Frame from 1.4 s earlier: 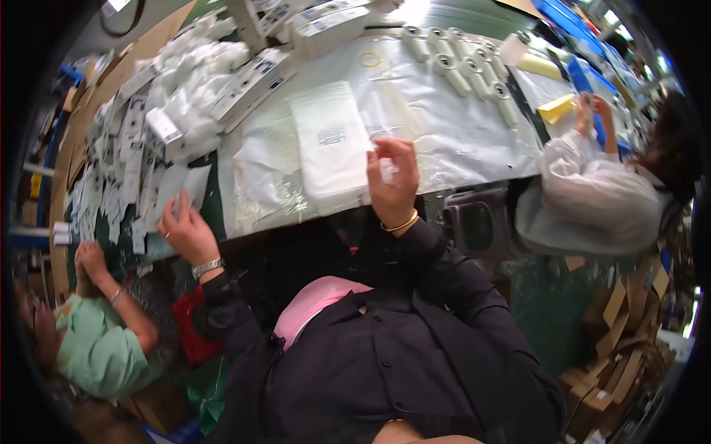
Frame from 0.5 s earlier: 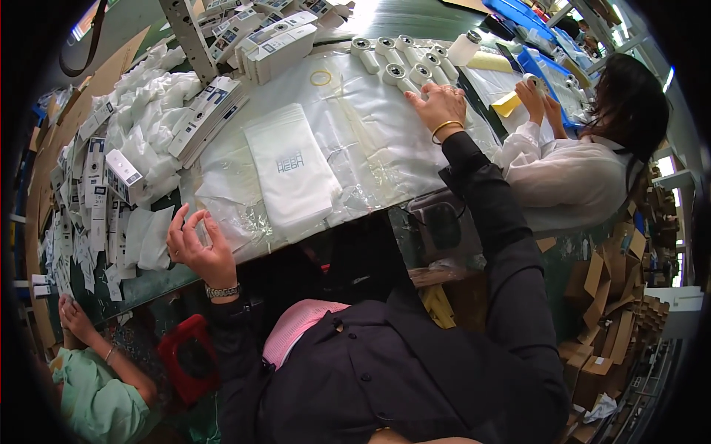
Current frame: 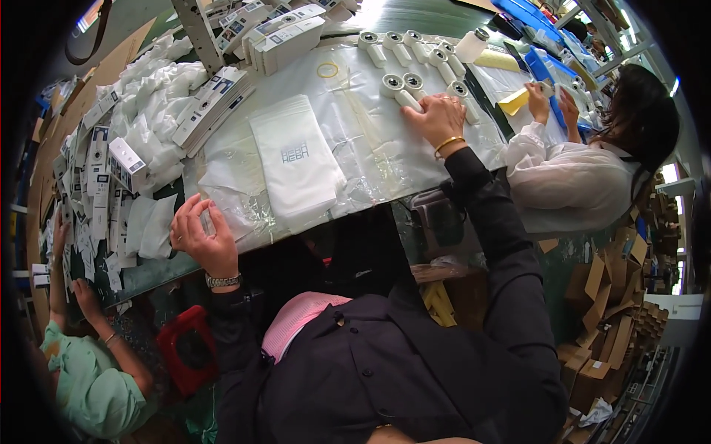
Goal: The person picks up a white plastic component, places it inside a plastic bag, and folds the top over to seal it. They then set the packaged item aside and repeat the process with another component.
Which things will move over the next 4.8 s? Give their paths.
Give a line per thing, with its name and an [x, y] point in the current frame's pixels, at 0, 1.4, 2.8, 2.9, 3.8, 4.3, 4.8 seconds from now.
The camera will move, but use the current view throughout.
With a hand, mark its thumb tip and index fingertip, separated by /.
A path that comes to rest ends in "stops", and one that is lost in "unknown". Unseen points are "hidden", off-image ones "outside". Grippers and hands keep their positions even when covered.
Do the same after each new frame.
white handheld fan: [401, 93] [350, 173] [314, 225] [316, 233] [306, 221] [298, 209] [294, 174]
white handheld fan: [419, 90] [387, 121] stops
frosted plastic bag with logo: [295, 159] [295, 159] [297, 168] [297, 169] [298, 173] [296, 176] [299, 187]
left hand: [212, 205]/[209, 201] [290, 207]/[286, 193] [288, 197]/[286, 197] [292, 196]/[290, 193] [286, 211]/[280, 195] [296, 221]/[303, 227] [297, 238]/[300, 247]
right hand: [406, 112]/[423, 108] [352, 192]/[359, 163] [329, 245]/[337, 207] [332, 252]/[335, 215] [314, 236]/[313, 194] [313, 227]/[311, 191] [333, 190]/[333, 163]

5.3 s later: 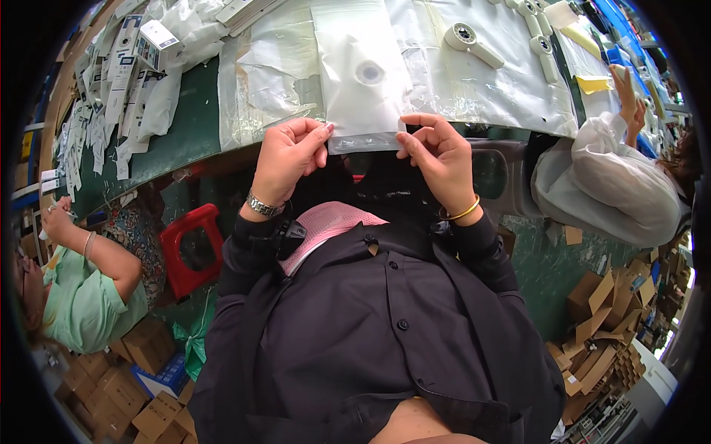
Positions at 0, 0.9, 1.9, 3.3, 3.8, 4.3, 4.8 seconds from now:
white handheld fan: [367, 67] [366, 75] [363, 74] [364, 76] [365, 75] [360, 85] [353, 101]
frosted plastic bag with logo: [364, 85] [366, 86] [363, 82] [363, 83] [363, 84] [356, 95] [354, 114]
left hand: [328, 125]/[331, 136] [338, 132]/[339, 149] [341, 129]/[341, 144] [339, 132]/[340, 145] [345, 131]/[344, 147] [326, 124]/[326, 139] [305, 148]/[300, 149]
right hand: [399, 138]/[403, 119] [344, 152]/[354, 142] [343, 149]/[353, 142] [347, 152]/[357, 138] [351, 154]/[362, 147] [416, 145]/[426, 141] [492, 140]/[492, 131]

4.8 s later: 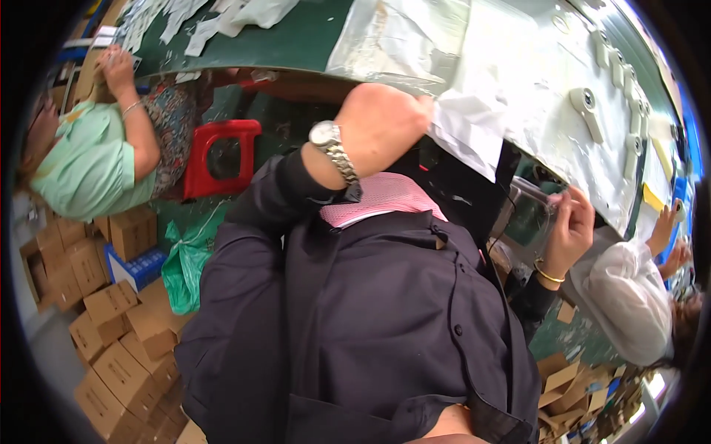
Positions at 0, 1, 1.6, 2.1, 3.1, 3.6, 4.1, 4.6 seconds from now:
white handheld fan: [489, 100] [487, 94] [482, 93] [475, 87] [303, 15] [307, 10] stops
white handheld fan: [588, 111] [588, 111] [588, 111] [588, 111] [588, 111] [585, 106] [568, 123] [513, 108]
frosted plastic bag with logo: [480, 111] [476, 110] [485, 85] [480, 81] [308, 5] stops
left hand: [408, 114]/[403, 112] [438, 119]/[463, 119] [465, 77]/[448, 82] [460, 58]/[441, 38] [310, 18]/[291, 12] [435, 62]/[442, 47] [472, 110]/[485, 82] [470, 102]/[478, 89]
right hand: [564, 196]/[567, 189] [489, 154]/[485, 132] [504, 96]/[509, 117] [497, 93]/[509, 119] [504, 89]/[515, 118] [572, 97]/[594, 110] [545, 107]/[568, 108] [494, 130]/[522, 109]

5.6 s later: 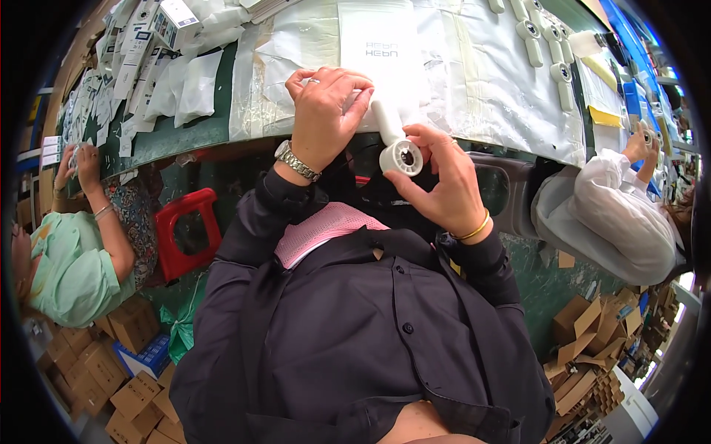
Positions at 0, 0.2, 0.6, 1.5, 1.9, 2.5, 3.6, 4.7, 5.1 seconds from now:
white handheld fan: [396, 142] [395, 138] [391, 121] [375, 72] [377, 57] [380, 58] [372, 61] [370, 69] [368, 79]
frosted plastic bag with logo: [381, 65] [381, 66] [383, 69] [377, 76] [379, 78] [378, 80] [370, 78] [365, 87] [368, 68]
left hand: [368, 93]/[368, 90] [368, 92]/[372, 88] [372, 96]/[377, 83] [364, 125]/[368, 133] [359, 125]/[360, 137] [343, 114]/[343, 132] [343, 115]/[346, 132] [336, 121]/[349, 104] [338, 78]/[331, 79]
right hand: [397, 166]/[412, 119] [391, 169]/[405, 115] [380, 142]/[400, 88] [389, 97]/[407, 59] [407, 114]/[420, 84] [401, 130]/[403, 122] [375, 132]/[384, 127] [397, 123]/[381, 110] [392, 84]/[397, 87]

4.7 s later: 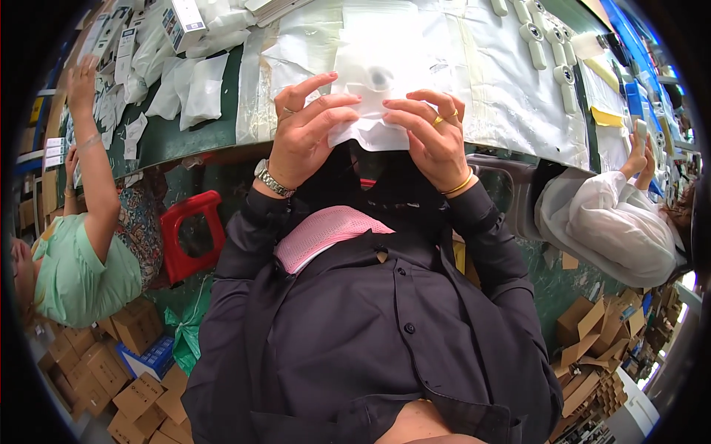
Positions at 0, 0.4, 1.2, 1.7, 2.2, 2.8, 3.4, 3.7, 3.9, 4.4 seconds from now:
white handheld fan: [377, 73] [374, 84] [376, 83] [376, 79] [264, 66] [196, 86] stops
white handheld fan: [534, 44] [534, 44] [534, 44] [534, 44] [534, 44] [534, 44] [521, 36] [500, 61] [499, 79] [474, 75]
frosted plastic bag with logo: [372, 91] [374, 73] [376, 72] [380, 69] [266, 55] [197, 81] stops
left hand: [342, 124]/[356, 108] [344, 82]/[338, 82] [350, 74]/[338, 87] [389, 89]/[361, 56] [289, 79]/[260, 61] [208, 90]/[190, 79] [300, 90]/[296, 73] [300, 90]/[298, 76] [308, 90]/[307, 76] [367, 116]/[376, 99]
right hand: [404, 126]/[388, 114] [398, 87]/[403, 91] [398, 81]/[410, 90] [418, 75]/[425, 66] [418, 75]/[425, 67] [428, 71]/[434, 64] [515, 51]/[526, 39] [515, 73]/[511, 52] [498, 74]/[499, 56] [456, 93]/[472, 70]

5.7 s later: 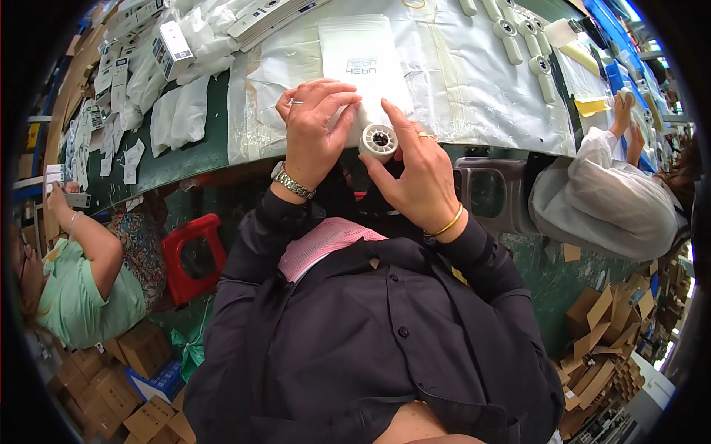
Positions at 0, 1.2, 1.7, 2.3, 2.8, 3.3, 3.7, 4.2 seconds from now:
white handheld fan: [375, 129] [363, 116] [377, 106] [368, 106] [366, 79] [362, 82] stops
frosted plastic bag with logo: [361, 78] [332, 76] [357, 81] [354, 88] [362, 93] [359, 98] [359, 104] [359, 104]
left hand: [354, 106]/[357, 100] [350, 105]/[353, 96] [358, 127]/[342, 96] [360, 137]/[365, 149] [350, 141]/[356, 152] [332, 139]/[336, 147] [325, 127]/[327, 151] [335, 135]/[332, 152]
right hand: [371, 158]/[382, 104] [367, 138]/[376, 91] [371, 131]/[388, 98] [376, 130]/[383, 93] [386, 120]/[395, 87] [389, 138]/[387, 126] [384, 141]/[383, 131] [373, 149]/[374, 141]

